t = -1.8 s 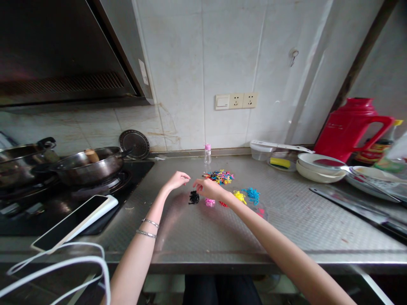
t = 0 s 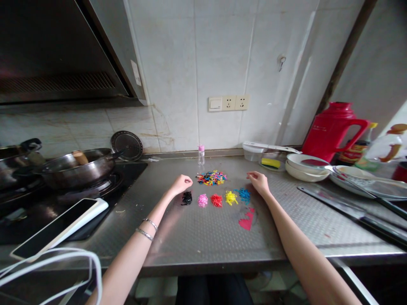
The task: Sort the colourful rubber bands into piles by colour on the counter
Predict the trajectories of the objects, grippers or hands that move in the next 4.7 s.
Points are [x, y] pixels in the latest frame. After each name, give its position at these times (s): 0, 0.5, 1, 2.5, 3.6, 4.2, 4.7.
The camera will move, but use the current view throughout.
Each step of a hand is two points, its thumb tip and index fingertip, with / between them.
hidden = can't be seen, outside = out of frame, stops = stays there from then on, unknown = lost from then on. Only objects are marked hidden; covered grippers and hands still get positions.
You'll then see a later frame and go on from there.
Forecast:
black rubber band: hidden hidden [199, 179] [189, 189] hidden hidden hidden
left hand: [192, 183]/[193, 184] [200, 182]/[201, 181] [199, 181]/[200, 182] [187, 190]/[187, 192] [191, 179]/[190, 183] stops
right hand: [250, 176]/[247, 174] [251, 176]/[248, 175] [250, 177]/[247, 175] [249, 178]/[246, 177] [228, 182]/[223, 181] stops

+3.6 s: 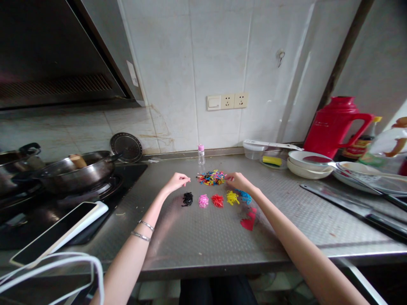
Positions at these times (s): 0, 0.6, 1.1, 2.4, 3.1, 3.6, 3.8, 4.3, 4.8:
yellow rubber band: hidden hidden [225, 180] [231, 189] hidden hidden hidden hidden hidden
left hand: [191, 179]/[191, 183] [193, 180]/[193, 184] [193, 181]/[192, 185] [194, 183]/[193, 187] [203, 178]/[203, 180] [213, 182]/[212, 182] [213, 182]/[212, 182] [210, 182]/[210, 183] [207, 182]/[208, 183]
right hand: [229, 182]/[224, 181] [228, 181]/[224, 181] [227, 181]/[227, 182] [234, 190]/[231, 190] [240, 176]/[239, 178] stops

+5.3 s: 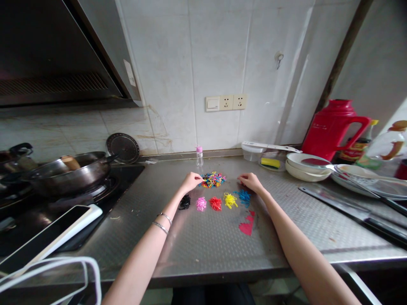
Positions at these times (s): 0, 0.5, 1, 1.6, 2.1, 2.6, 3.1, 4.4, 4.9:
yellow rubber band: hidden [212, 182] [227, 195] hidden hidden hidden hidden hidden hidden
left hand: [203, 180]/[203, 182] [212, 182]/[212, 183] [227, 195]/[227, 196] [194, 170]/[195, 176] [192, 170]/[192, 175] [193, 171]/[193, 176] [194, 173]/[194, 178] [199, 184]/[199, 185] [200, 185]/[200, 187]
right hand: [240, 178]/[239, 182] [240, 179]/[239, 182] [240, 179]/[239, 183] [231, 178]/[229, 177] [227, 180]/[223, 180] [228, 178]/[225, 178] [232, 174]/[229, 172] [225, 178]/[221, 178] [230, 178]/[226, 179]

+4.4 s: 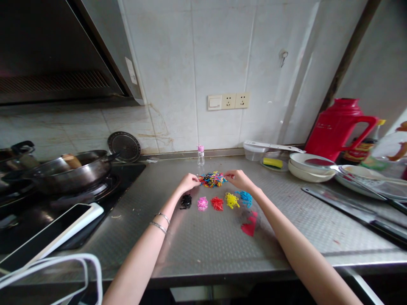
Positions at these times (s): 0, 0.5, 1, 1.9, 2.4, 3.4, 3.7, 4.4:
left hand: [201, 184]/[200, 184] [201, 185]/[201, 186] [201, 185]/[202, 187] [209, 177]/[209, 179] [239, 189]/[241, 190] [192, 176]/[192, 180] stops
right hand: [226, 178]/[223, 178] [231, 178]/[228, 179] [233, 178]/[229, 178] [235, 178]/[231, 177] [237, 176]/[233, 176] [229, 182]/[228, 181] [228, 181]/[228, 182] [230, 176]/[229, 178]

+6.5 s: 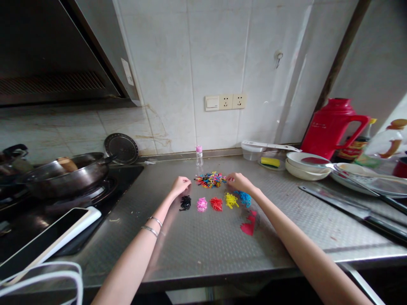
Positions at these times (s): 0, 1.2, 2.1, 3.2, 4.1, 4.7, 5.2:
blue rubber band: [225, 180] [244, 189] hidden hidden hidden hidden hidden
red rubber band: hidden hidden [203, 183] [202, 182] [214, 197] hidden hidden
left hand: [190, 182]/[191, 185] [190, 182]/[191, 185] [202, 186]/[204, 184] [200, 181]/[201, 181] [212, 199]/[216, 196] [205, 186]/[206, 186] [202, 188]/[203, 188]
right hand: [229, 183]/[226, 182] [247, 187]/[244, 189] [238, 178]/[236, 179] [237, 178]/[236, 180] [230, 180]/[229, 178] [226, 178]/[223, 175] [233, 181]/[228, 179]

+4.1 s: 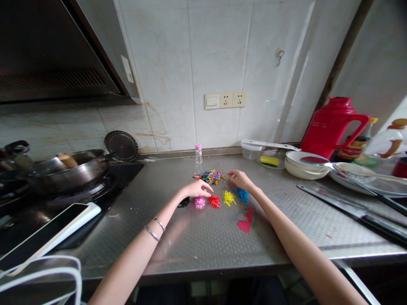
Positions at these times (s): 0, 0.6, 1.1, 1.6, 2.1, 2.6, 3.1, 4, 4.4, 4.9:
yellow rubber band: hidden [221, 175] [224, 177] [224, 189] hidden hidden hidden hidden hidden hidden
black rubber band: hidden hidden hidden hidden [204, 185] [195, 183] [184, 191] hidden hidden hidden
yellow rubber band: hidden hidden hidden hidden hidden hidden hidden [205, 185] [204, 185] [220, 185]
left hand: [210, 197]/[214, 194] [204, 184]/[205, 184] [201, 186]/[202, 186] [202, 186]/[201, 186] [203, 187]/[203, 188] [195, 185]/[195, 186] [184, 191]/[183, 191] [187, 181]/[186, 183] stops
right hand: [229, 178]/[228, 176] [225, 177]/[222, 174] [232, 180]/[226, 177] [234, 185]/[227, 183] [231, 184]/[225, 184] [231, 188]/[219, 187] [228, 184]/[221, 184] [206, 184]/[205, 187] [207, 184]/[205, 185] [224, 187]/[223, 190]

